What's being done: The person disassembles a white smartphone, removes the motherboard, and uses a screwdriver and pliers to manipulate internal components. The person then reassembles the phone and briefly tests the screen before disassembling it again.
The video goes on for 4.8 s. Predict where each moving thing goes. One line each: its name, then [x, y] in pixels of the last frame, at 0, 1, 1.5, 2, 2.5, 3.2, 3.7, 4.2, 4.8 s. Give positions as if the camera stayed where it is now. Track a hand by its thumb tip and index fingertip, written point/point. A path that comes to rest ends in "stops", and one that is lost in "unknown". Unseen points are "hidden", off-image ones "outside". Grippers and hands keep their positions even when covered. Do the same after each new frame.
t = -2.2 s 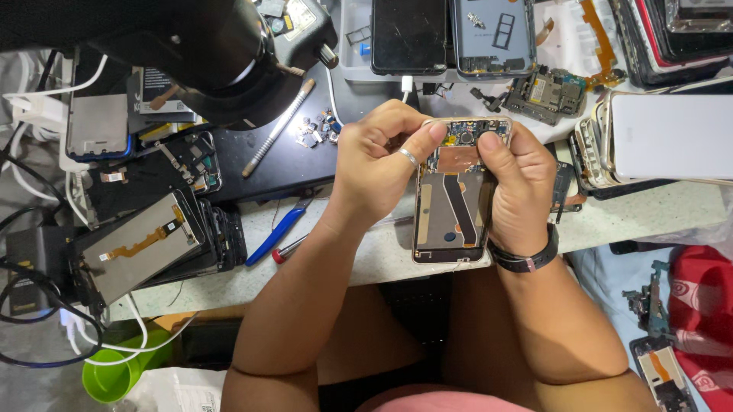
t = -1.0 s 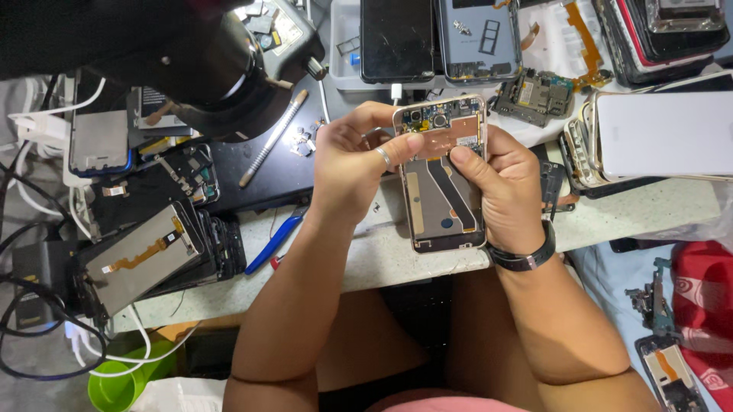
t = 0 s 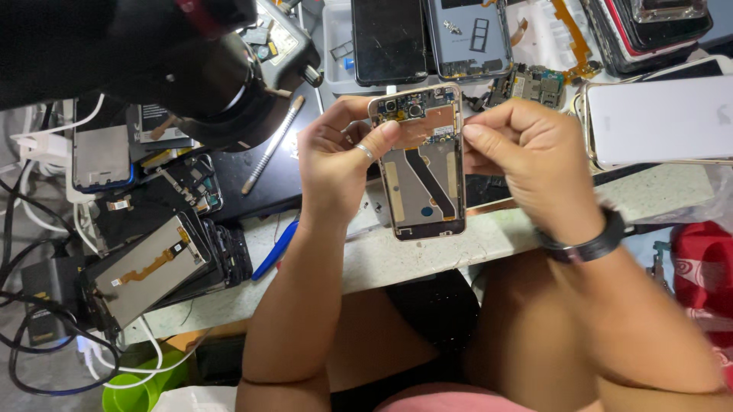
white smartphone: [420, 161] [422, 167] [429, 165] [428, 169] [441, 181] [442, 198] [440, 202] stops
left hand: [393, 127]/[390, 110] [395, 128]/[392, 112] [385, 126]/[388, 107] [391, 130]/[391, 108] [395, 132]/[394, 110] [426, 174]/[436, 165] [427, 172]/[426, 167] [417, 178]/[418, 172] [419, 187]/[414, 182]
right hand: [474, 128]/[468, 128] [472, 131]/[467, 134] [477, 129]/[471, 109] [482, 139]/[474, 109] [489, 137]/[472, 100] [461, 174]/[462, 156] [447, 182]/[452, 165] [430, 184]/[429, 165] [433, 185]/[426, 161]

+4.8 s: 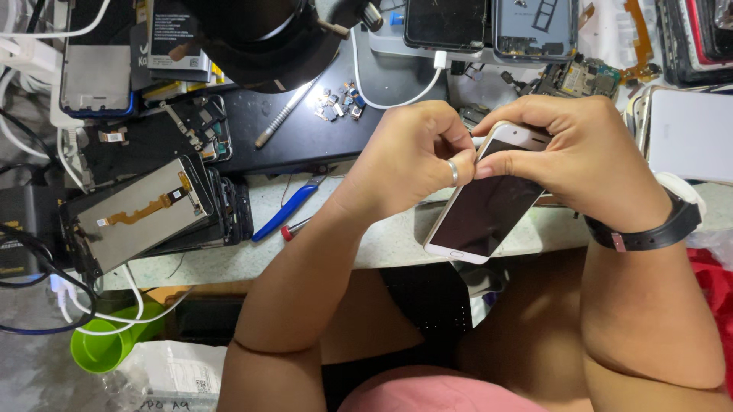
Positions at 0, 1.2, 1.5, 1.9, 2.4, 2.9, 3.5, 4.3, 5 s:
white smartphone: [488, 192] [498, 185] [502, 191] [498, 193] [518, 204] [528, 237] [555, 232] [554, 232] [551, 220]
SIM ejector pin: hidden hidden hidden hidden hidden [485, 269] [565, 262] [564, 262] [556, 251]
left hand: [472, 165]/[466, 158] [480, 160]/[480, 153] [474, 176]/[475, 164] [461, 128]/[473, 115] [362, 183]/[363, 173] [469, 261]/[461, 270] [542, 266]/[545, 271] [542, 261]/[543, 268] [551, 261]/[547, 255]
right hand: [487, 166]/[483, 137] [504, 143]/[494, 117] [501, 148]/[491, 124] [504, 148]/[491, 124] [566, 174]/[569, 164] [624, 199]/[581, 195] [635, 200]/[590, 191] [633, 202]/[592, 193] [612, 192]/[586, 186]

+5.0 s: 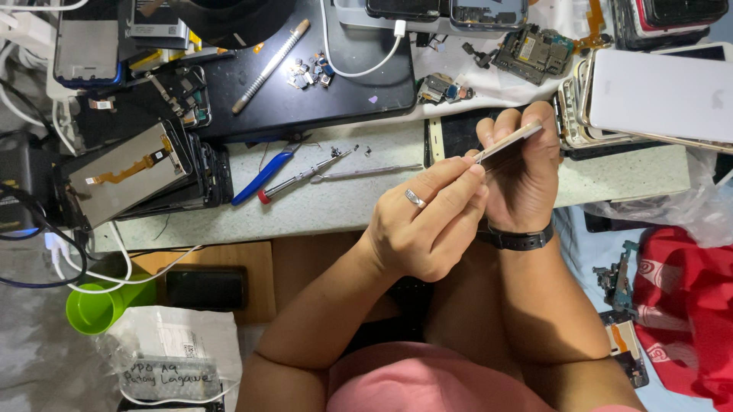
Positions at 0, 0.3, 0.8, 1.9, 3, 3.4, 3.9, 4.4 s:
white smartphone: [487, 162] [487, 158] [472, 156] [479, 159] [466, 183] [454, 190] [443, 185] [439, 190]
SIM ejector pin: [471, 169] [467, 163] [460, 155] hidden hidden hidden [343, 173] hidden
left hand: [480, 191]/[474, 184] [477, 184]/[466, 184] [454, 164]/[445, 166] [466, 173]/[458, 185] [329, 176]/[334, 169] [339, 174]/[347, 161] [430, 183]/[417, 150] [420, 176]/[419, 162]
right hand: [544, 138]/[525, 138] [542, 135]/[521, 138] [537, 132]/[518, 137] [535, 140]/[519, 139] [528, 133]/[511, 140] [509, 136]/[499, 142] [480, 158]/[479, 136] [468, 157]/[470, 139]

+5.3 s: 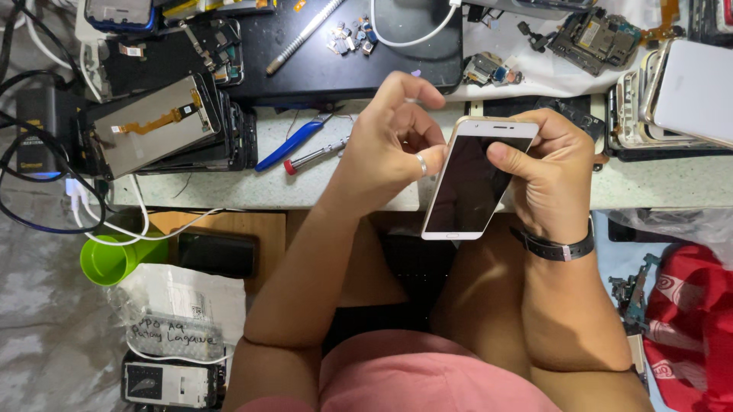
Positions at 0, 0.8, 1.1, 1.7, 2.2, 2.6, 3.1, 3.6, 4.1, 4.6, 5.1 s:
white smartphone: [476, 179] [475, 183] [469, 186] [479, 181] [482, 181] [485, 181] [487, 181] [480, 183] [490, 178] [495, 182] [476, 190]
small SIM card tray: hidden hidden hidden hidden hidden hidden hidden hidden hidden [464, 151] [437, 160]
left hand: [444, 156]/[437, 105] [437, 162]/[424, 88] [429, 168]/[418, 93] [432, 154]/[436, 115] [444, 156]/[437, 98] [444, 161]/[438, 89] [443, 166]/[442, 85] [435, 167]/[431, 84] [423, 147]/[406, 65] [460, 152]/[461, 155] [428, 162]/[426, 171]
right hand: [489, 148]/[505, 127] [486, 152]/[499, 127] [480, 154]/[491, 132] [490, 148]/[504, 132] [490, 151]/[507, 129] [493, 153]/[510, 127] [496, 151]/[512, 125] [492, 153]/[506, 127] [504, 143]/[522, 120] [506, 147]/[524, 126] [486, 162]/[506, 138]

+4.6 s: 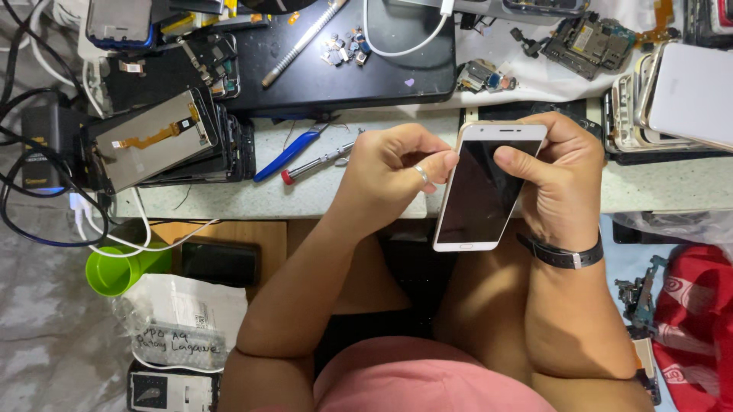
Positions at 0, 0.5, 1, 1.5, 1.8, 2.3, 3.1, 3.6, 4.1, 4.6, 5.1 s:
white smartphone: [486, 188] [467, 196] [493, 180] [537, 207] [494, 170] [529, 72] [509, 75] [514, 74] [508, 79] [526, 83] [543, 84]
motherboard with copper shield: hidden hidden hidden hidden [548, 208] [510, 137] [487, 136] [491, 137] [498, 138] [513, 133] [525, 133]
small SIM card tray: [454, 158] [428, 167] [454, 143] [457, 138] [459, 135] [462, 130] [451, 129] [455, 129] [454, 133] [448, 116] [458, 126]
left hand: [450, 159]/[451, 162] [418, 170]/[417, 178] [435, 156]/[436, 141] [473, 236]/[482, 227] [464, 228]/[493, 227] [442, 125]/[449, 100] [442, 121]/[440, 130] [448, 127]/[448, 129] [447, 131]/[444, 143] [439, 128]/[442, 133] [456, 156]/[452, 122]
right hand: [496, 153]/[514, 132] [476, 168]/[496, 145] [511, 144]/[530, 124] [513, 196]/[538, 164] [524, 161]/[531, 125] [519, 127]/[566, 84] [515, 119]/[552, 59] [521, 117]/[555, 69] [485, 143]/[551, 65] [505, 127]/[575, 64] [523, 129]/[587, 72]

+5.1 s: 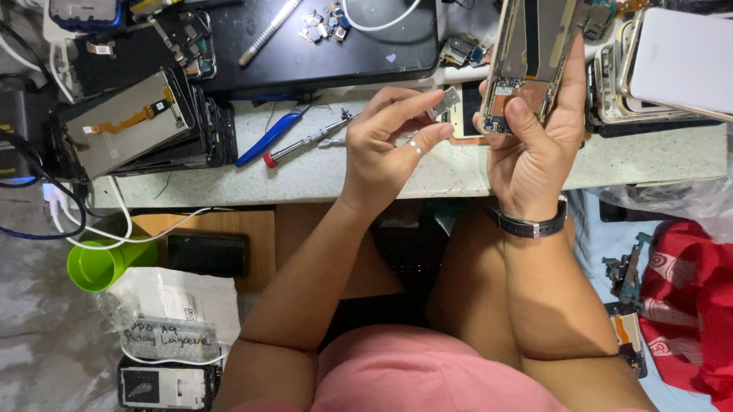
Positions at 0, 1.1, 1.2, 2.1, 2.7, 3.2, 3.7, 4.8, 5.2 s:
white smartphone: [530, 55] [564, 18] [560, 22] [551, 14] [531, 25] [517, 29] stops
motherboard with copper shield: [514, 106] [522, 95] [516, 95] [514, 90] [505, 99] [501, 98] [495, 95] [517, 94] [518, 91]
left hand: [446, 132]/[440, 96] [469, 34]/[481, 15] [465, 26]/[476, 7] [501, 118]/[517, 58] [488, 83]/[511, 70] [493, 67]/[509, 53] [480, 55]/[490, 27] [512, 131]/[518, 77] [515, 124]/[514, 73]
right hand: [511, 101]/[573, 42] [552, 83]/[611, 27] [551, 85]/[607, 27] [592, 83]/[600, 33] [571, 82]/[586, 31] [554, 79]/[570, 26] [533, 79]/[536, 41] [544, 85]/[538, 61] [550, 84]/[538, 56]

